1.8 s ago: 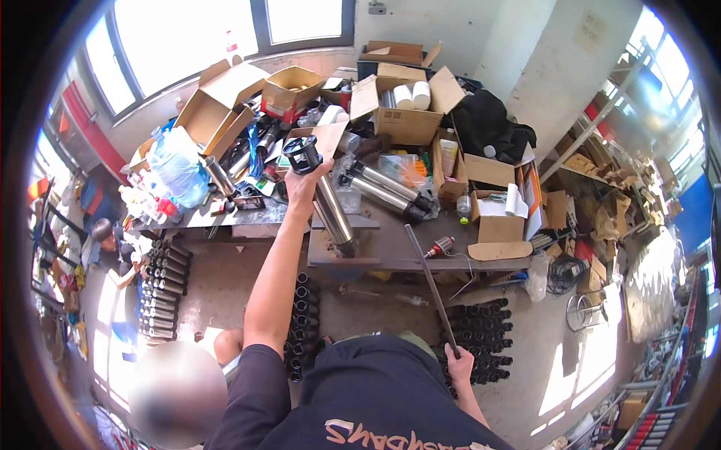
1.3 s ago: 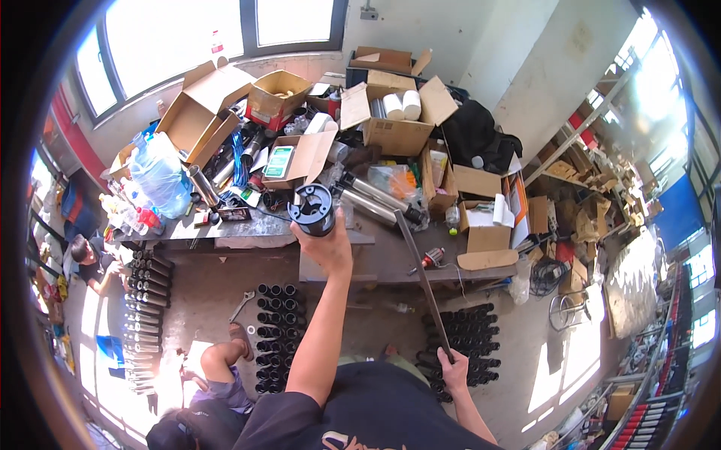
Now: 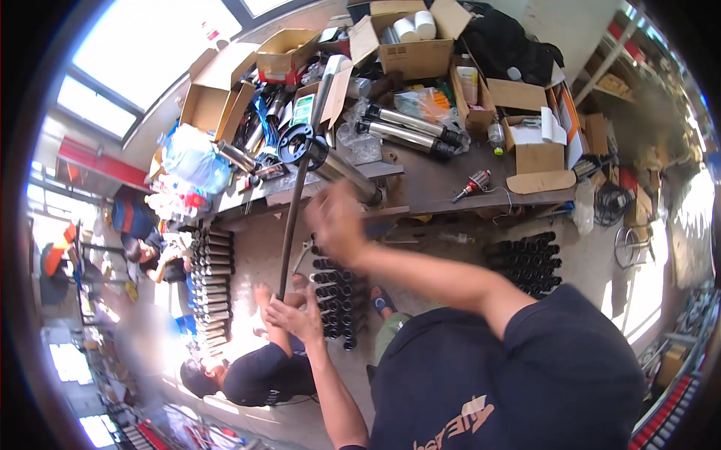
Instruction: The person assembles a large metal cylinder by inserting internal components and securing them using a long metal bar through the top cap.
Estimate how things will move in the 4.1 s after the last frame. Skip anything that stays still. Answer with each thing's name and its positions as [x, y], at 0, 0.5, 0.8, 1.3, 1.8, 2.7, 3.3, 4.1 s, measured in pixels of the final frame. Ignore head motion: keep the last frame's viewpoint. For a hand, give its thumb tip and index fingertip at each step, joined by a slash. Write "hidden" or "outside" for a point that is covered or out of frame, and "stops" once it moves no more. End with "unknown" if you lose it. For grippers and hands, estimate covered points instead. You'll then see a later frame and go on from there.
long metal bar: [302, 174] [342, 129] [365, 153] [289, 154] [318, 137] [352, 125] [370, 130] [443, 207]
steel cylinder with black caps: [336, 169] [337, 175] [349, 160] [336, 170] [352, 162] [352, 164] [362, 160] [351, 198]
left hand: [302, 285]/[275, 292] [257, 178]/[254, 188] [259, 125]/[257, 136] [339, 74]/[328, 38] [288, 223]/[282, 234] [284, 134]/[275, 139] [345, 140]/[351, 145] [336, 223]/[382, 188]
right hand: [307, 204]/[313, 197] [420, 102]/[424, 91] [445, 186]/[469, 184] [251, 246]/[253, 246] [375, 63]/[359, 60] [468, 102]/[488, 105] [482, 120]/[499, 127] [468, 257]/[474, 265]

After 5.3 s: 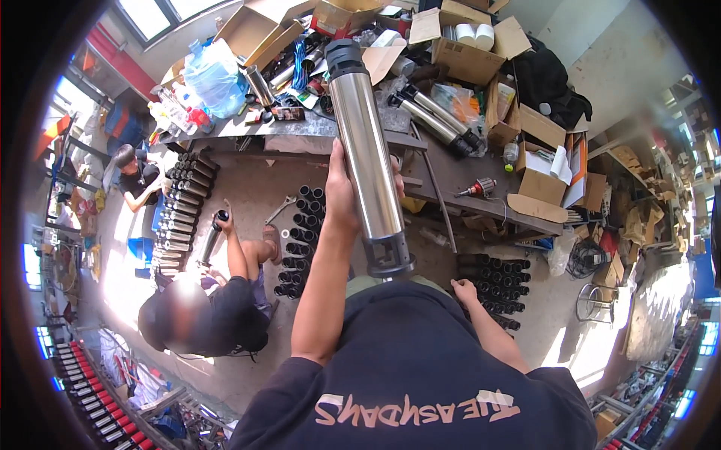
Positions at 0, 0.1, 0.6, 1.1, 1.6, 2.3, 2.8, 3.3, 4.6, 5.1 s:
long metal bar: [436, 186] [436, 186] [436, 186] [436, 186] [436, 186] [436, 186] [432, 192] [490, 249] [323, 117] [365, 67]
steel cylinder with black caps: [367, 157] [367, 153] [461, 218] [454, 289] hidden hidden hidden hidden hidden hidden
steel cylinder with black caps: hidden hidden hidden hidden [301, 308] [321, 310] [295, 246] [379, 115] [397, 121] [390, 125]
left hand: [335, 143]/[385, 150] [335, 142]/[388, 149] [460, 263]/[466, 244] [343, 304]/[338, 298] [309, 318]/[302, 318] [322, 312]/[318, 324] [330, 259]/[311, 237] [386, 75]/[377, 73] [425, 98]/[402, 86] [421, 111]/[405, 89]
right hand: [451, 281]/[457, 285] [446, 276]/[451, 280] [504, 250]/[537, 209] [447, 293]/[457, 297] [481, 304]/[490, 310] [466, 230]/[460, 243] [463, 262]/[465, 273] [464, 311]/[465, 325] [427, 284]/[446, 242] [266, 77]/[252, 88]

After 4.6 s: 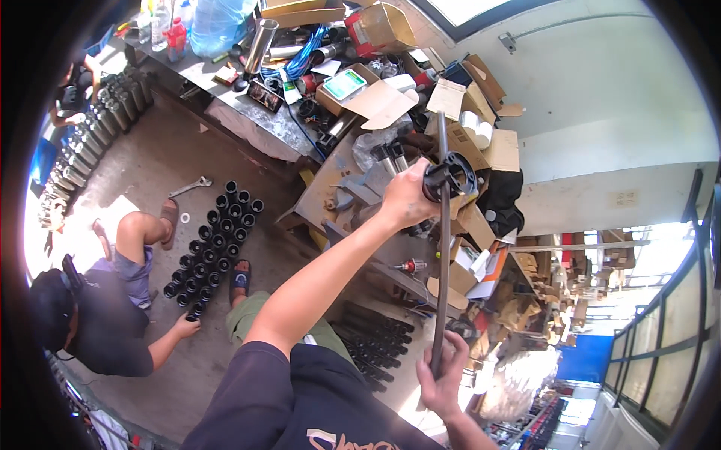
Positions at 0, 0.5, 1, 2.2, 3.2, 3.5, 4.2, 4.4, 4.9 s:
long metal bar: [445, 247] [411, 135] [445, 196] [380, 162] [439, 182] [431, 192] [401, 298] [381, 282] [376, 295]
steel cylinder with black caps: [406, 202] [392, 200] [397, 217] [401, 196] [397, 195] [391, 195] [450, 270] [477, 266] [445, 270]
left hand: [446, 200]/[429, 171] [438, 211]/[432, 178] [437, 225]/[428, 198] [326, 244]/[305, 237] [376, 107]/[358, 107] [386, 98]/[373, 88] [443, 282]/[450, 270] [471, 283]/[473, 266] [431, 278]/[452, 264]
right hand: [402, 375]/[430, 346] [305, 62]/[278, 63] [489, 232]/[487, 249] [442, 120]/[459, 110] [487, 228]/[492, 235] [475, 265]/[476, 276] [384, 346]/[380, 354] [362, 331]/[357, 339] [356, 336]/[353, 342]

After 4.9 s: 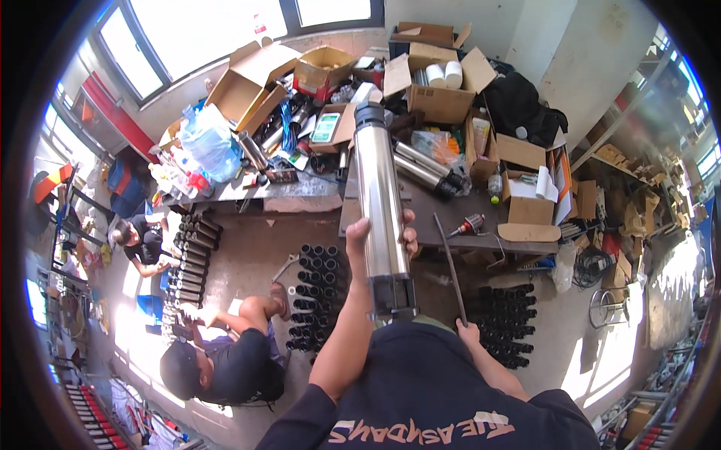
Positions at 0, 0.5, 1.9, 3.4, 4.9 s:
long metal bar: [453, 270] [455, 246] [449, 148] [425, 234] [431, 241]
steel cylinder with black caps: [382, 208] [373, 246] [365, 184] [334, 236] [333, 215]
left hand: [358, 220]/[399, 200] [357, 236]/[387, 238] [355, 171]/[374, 190] [308, 223]/[346, 226] [304, 214]/[341, 214]
right hand: [457, 318]/[460, 326] [465, 312]/[468, 325] [527, 152]/[526, 147] [452, 282]/[461, 282] [455, 321]/[461, 322]

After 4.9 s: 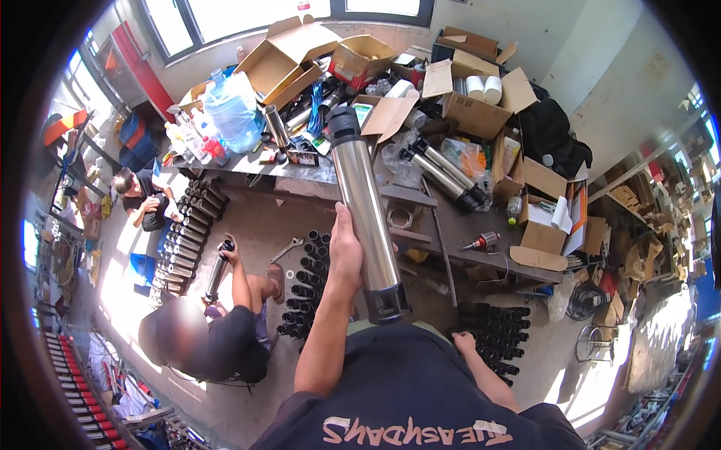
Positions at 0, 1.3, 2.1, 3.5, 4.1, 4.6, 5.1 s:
long metal bar: [442, 240] [442, 240] [442, 240] [442, 240] [460, 260] [474, 278] [481, 237]
steel cylinder with black caps: [366, 211] [458, 250] [464, 319] hidden hidden hidden hidden
steel cylinder with black caps: hidden hidden hidden [330, 346] [326, 215] [399, 167] [414, 189]
left hand: [337, 205]/[374, 211] [459, 295]/[456, 258] [315, 355]/[310, 356] [330, 352]/[322, 355] [367, 227]/[345, 191] [419, 137]/[409, 131] [434, 189]/[429, 168]
right hand: [452, 333]/[457, 335] [502, 302]/[514, 285] [460, 322]/[471, 326] [455, 284]/[454, 291] [467, 317]/[470, 328] [459, 348]/[458, 360] [509, 317]/[516, 320]

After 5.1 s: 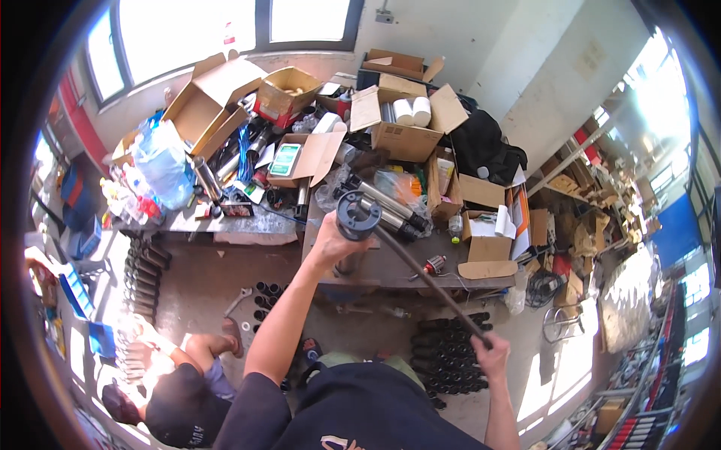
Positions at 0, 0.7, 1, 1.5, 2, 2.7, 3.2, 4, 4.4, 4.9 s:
long metal bar: [430, 281] [303, 157] [290, 154] [373, 161] [398, 222] [324, 271] [299, 249] [424, 180] [362, 201] [364, 213]
steel cylinder with black caps: [354, 238] [366, 224] [353, 223] [380, 207] [336, 239] [343, 237] [335, 230] [319, 243] [340, 232] [334, 236]
left hand: [375, 241]/[367, 219] [369, 220]/[342, 203] [401, 185]/[411, 187] [333, 254]/[328, 243] [291, 192]/[288, 184] [348, 154]/[346, 152] [239, 306]/[252, 323] [237, 224]/[229, 215] [275, 190]/[262, 188] [273, 168]/[273, 151]
right hand: [471, 340]/[479, 341] [199, 175]/[190, 184] [195, 166]/[198, 157] [400, 103]/[402, 98] [472, 246]/[494, 248] [315, 378]/[317, 398] [284, 291]/[294, 278] [425, 184]/[433, 174] [457, 207]/[465, 201] [444, 268]/[454, 267]

